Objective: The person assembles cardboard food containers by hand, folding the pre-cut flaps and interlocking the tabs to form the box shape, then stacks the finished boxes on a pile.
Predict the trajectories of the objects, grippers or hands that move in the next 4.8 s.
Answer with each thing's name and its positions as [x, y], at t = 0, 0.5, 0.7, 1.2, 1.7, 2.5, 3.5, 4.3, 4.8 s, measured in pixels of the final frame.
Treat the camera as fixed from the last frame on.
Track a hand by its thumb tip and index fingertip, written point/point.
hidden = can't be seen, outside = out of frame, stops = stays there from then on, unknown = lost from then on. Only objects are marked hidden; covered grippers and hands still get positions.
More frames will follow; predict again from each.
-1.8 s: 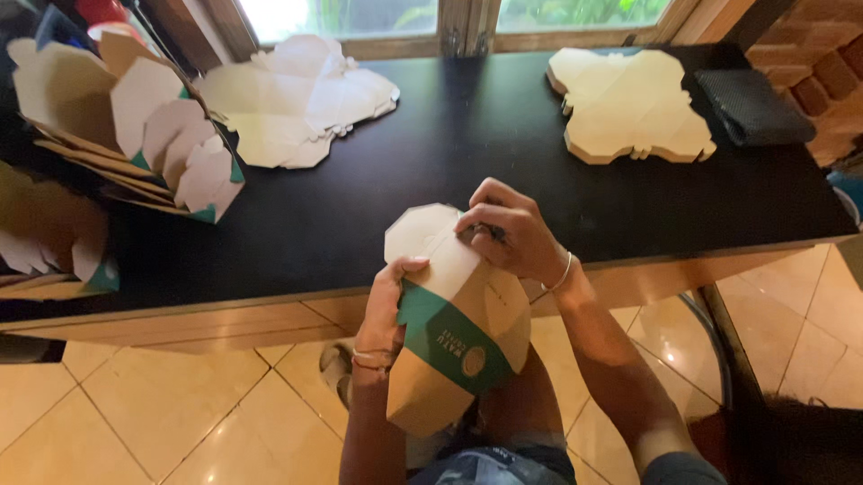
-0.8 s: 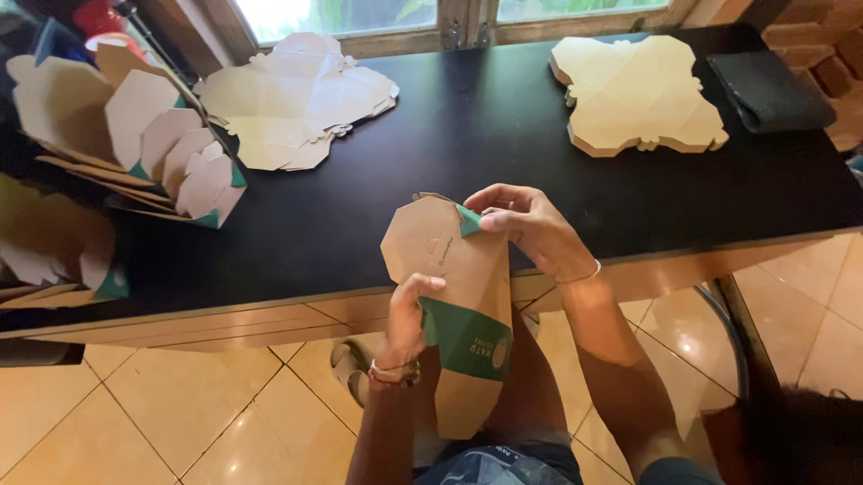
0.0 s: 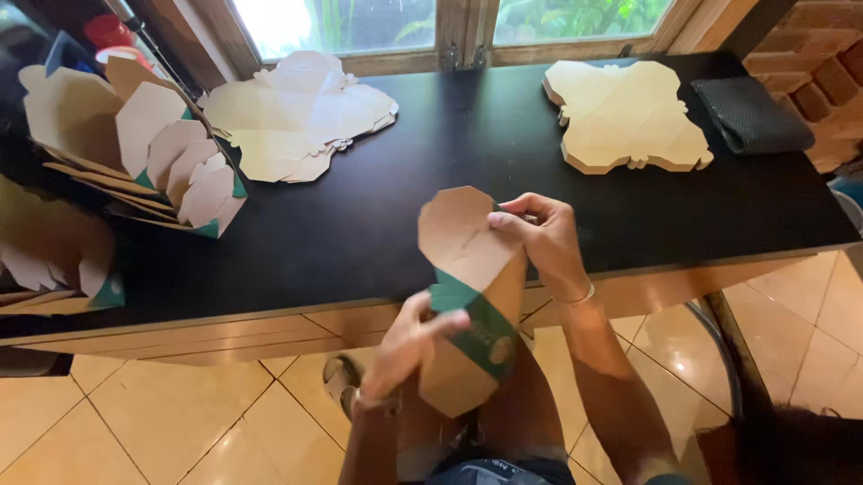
kraft cardboard food box with green band: [469, 296] [461, 289] [461, 279] [473, 263] [460, 274] [445, 267] [447, 270] [475, 254] [483, 296]
left hand: [461, 311]/[455, 285] [442, 265]/[453, 262] [444, 244]/[455, 244] [437, 236]/[404, 219] [417, 229]/[428, 232] [439, 281]/[451, 271] [447, 286]/[457, 267] [430, 327]/[432, 265] [459, 302]/[472, 288]
right hand: [486, 222]/[492, 210] [439, 257]/[436, 236] [442, 239]/[439, 219] [467, 214]/[461, 208] [485, 250]/[488, 246] [478, 276]/[503, 272] [485, 278]/[502, 236] [531, 291]/[544, 209] [491, 286]/[489, 246]

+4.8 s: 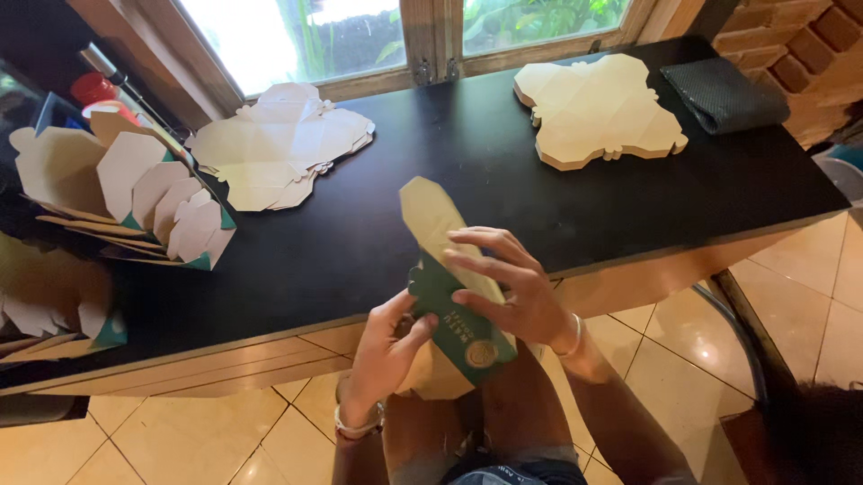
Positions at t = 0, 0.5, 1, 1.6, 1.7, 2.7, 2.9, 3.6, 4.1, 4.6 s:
kraft cardboard food box with green band: [456, 303] [455, 339] [448, 323] [450, 333] [448, 334] [431, 285] [421, 280] [415, 268] [412, 264] [406, 265]
left hand: [436, 311]/[449, 296] [441, 309]/[445, 315] [421, 295]/[374, 278] [417, 288]/[418, 300] [418, 290]/[419, 302] [419, 290]/[415, 272] [417, 283]/[417, 263] [425, 288]/[434, 285] [430, 283]/[436, 278] [423, 278]/[412, 267]
right hand: [460, 292]/[453, 253] [447, 305]/[439, 282] [462, 283]/[457, 282] [446, 291]/[446, 272] [450, 292]/[451, 283] [458, 293]/[460, 273] [456, 284]/[464, 271] [444, 281]/[456, 276] [447, 270]/[460, 272] [443, 274]/[447, 272]

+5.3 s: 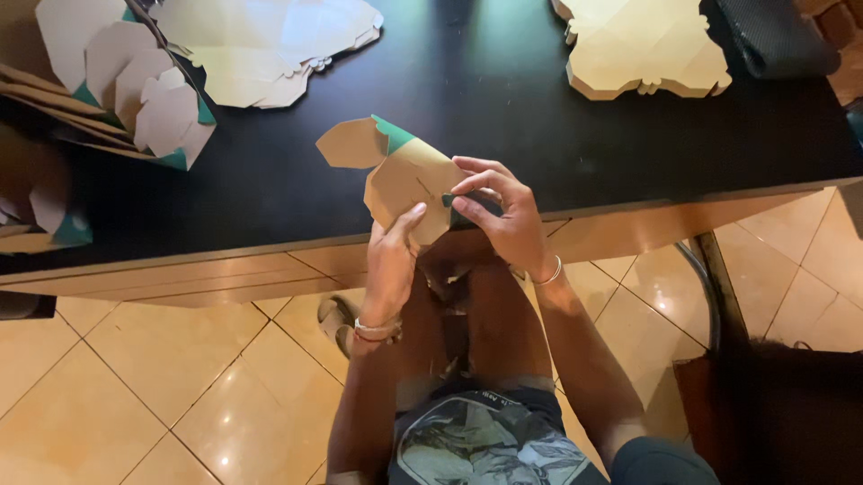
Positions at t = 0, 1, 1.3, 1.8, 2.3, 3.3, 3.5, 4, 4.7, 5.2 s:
kraft cardboard food box with green band: [410, 186] [445, 191] [441, 191] [450, 246] [454, 259] [446, 232] [450, 237] [451, 264] [459, 285] [459, 262]
left hand: [426, 196]/[412, 184] [428, 261]/[424, 207] [428, 223]/[431, 223] [430, 224]/[444, 198] [446, 228]/[444, 223] [411, 213]/[358, 231] [427, 238]/[422, 262] [462, 268]/[462, 253] [454, 278]/[455, 256] [457, 282]/[459, 256]
right hand: [452, 202]/[454, 193] [476, 220]/[485, 146] [467, 239]/[486, 150] [444, 228]/[439, 191] [449, 228]/[447, 213] [478, 201]/[474, 201] [483, 190]/[483, 187] [480, 217]/[475, 209] [498, 234]/[482, 244] [494, 212]/[485, 200]

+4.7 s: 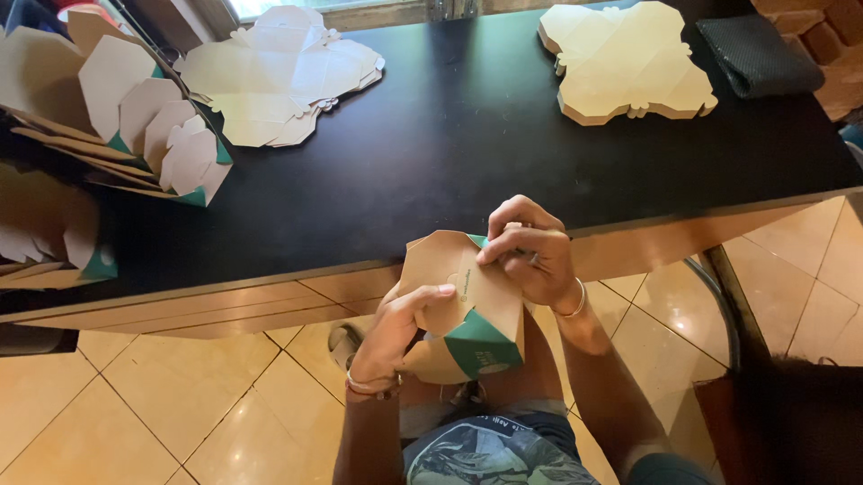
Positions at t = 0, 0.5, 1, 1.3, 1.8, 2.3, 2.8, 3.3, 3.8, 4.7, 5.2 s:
kraft cardboard food box with green band: [462, 302] [462, 280] [469, 293] [465, 292] [418, 221] [221, 132] outside [32, 36] [55, 49] [66, 75] [66, 61]
left hand: [458, 296]/[458, 274] [461, 300]/[462, 274] [469, 318]/[472, 288] [462, 318]/[458, 271] [438, 262]/[447, 236] [280, 196]/[315, 167] [30, 21]/outside [136, 50]/[128, 52] [138, 23]/[142, 74] outside [320, 72]/[304, 50]
right hand: [498, 251]/[483, 261] [493, 231]/[485, 220] [497, 257]/[499, 241] [488, 261]/[497, 243] [485, 227]/[495, 222] [497, 208]/[506, 206] [494, 209]/[499, 214] stops

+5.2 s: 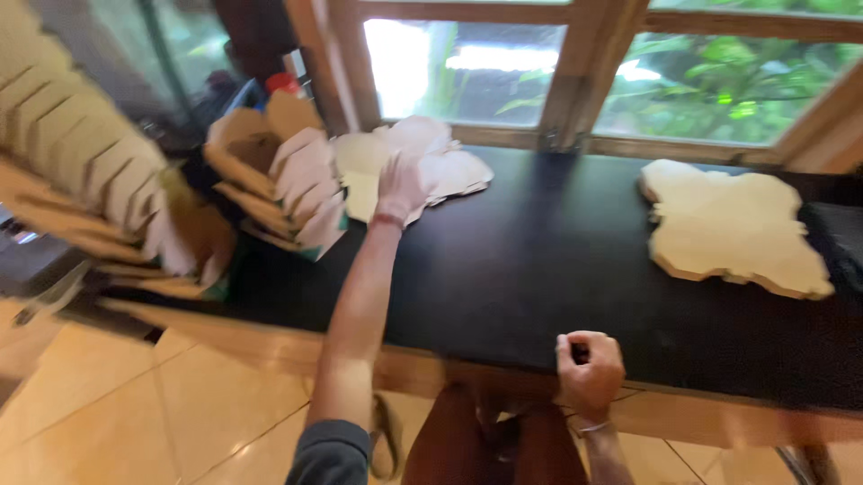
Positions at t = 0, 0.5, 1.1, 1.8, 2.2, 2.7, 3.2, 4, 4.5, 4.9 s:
kraft cardboard food box with green band: [407, 167] [418, 177] [542, 216] [545, 313] [565, 335] [551, 336] [545, 335] [574, 406] [567, 433] [561, 405]
left hand: [436, 177]/[429, 157] [445, 212]/[440, 208] [495, 269]/[486, 274] [505, 300]/[497, 271] [514, 333]/[517, 317] [508, 336]/[514, 328] [510, 327]/[500, 320] [507, 327]/[506, 328] [512, 342]/[507, 337] [464, 353]/[477, 382]
right hand: [567, 335]/[571, 342] [564, 335]/[568, 337] [553, 338]/[570, 328] [610, 337]/[627, 328] [512, 325]/[520, 287] [505, 323]/[507, 303] [509, 319]/[506, 311] [558, 331]/[564, 303] [551, 361]/[569, 316] [596, 330]/[608, 327]

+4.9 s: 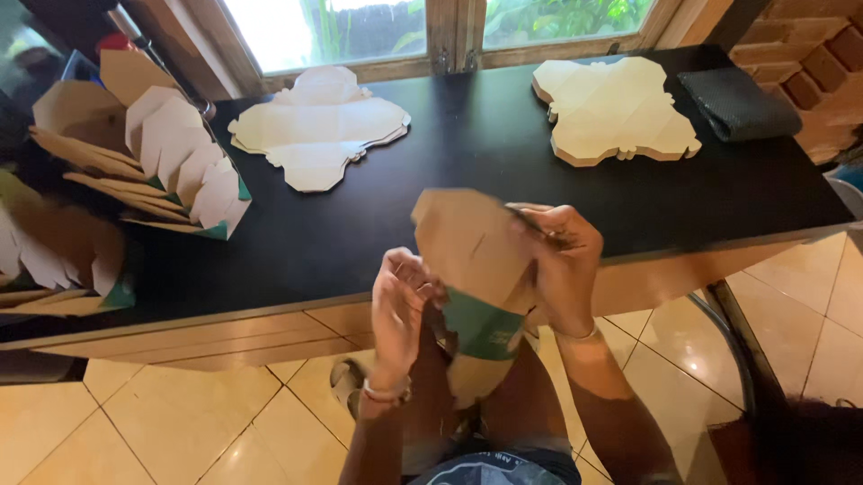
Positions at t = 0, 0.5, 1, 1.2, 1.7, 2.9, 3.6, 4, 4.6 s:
kraft cardboard food box with green band: [477, 286] [451, 335] [455, 339] [455, 340] [450, 331] [451, 305] [448, 302] [474, 270] [464, 280]
left hand: [388, 273]/[411, 299] [411, 317]/[423, 301] [430, 314]/[435, 302] [443, 304]/[444, 293] [444, 315]/[446, 291] [459, 296]/[451, 276] [453, 293]/[440, 283] [460, 314]/[468, 289] [454, 280]/[466, 267]
right hand: [506, 219]/[516, 214] [483, 251]/[478, 242] [497, 275]/[478, 277] [500, 275]/[481, 278] [488, 283]/[474, 276] [470, 266]/[473, 250] [491, 262]/[491, 254] [522, 216]/[525, 223] [476, 228]/[493, 195]

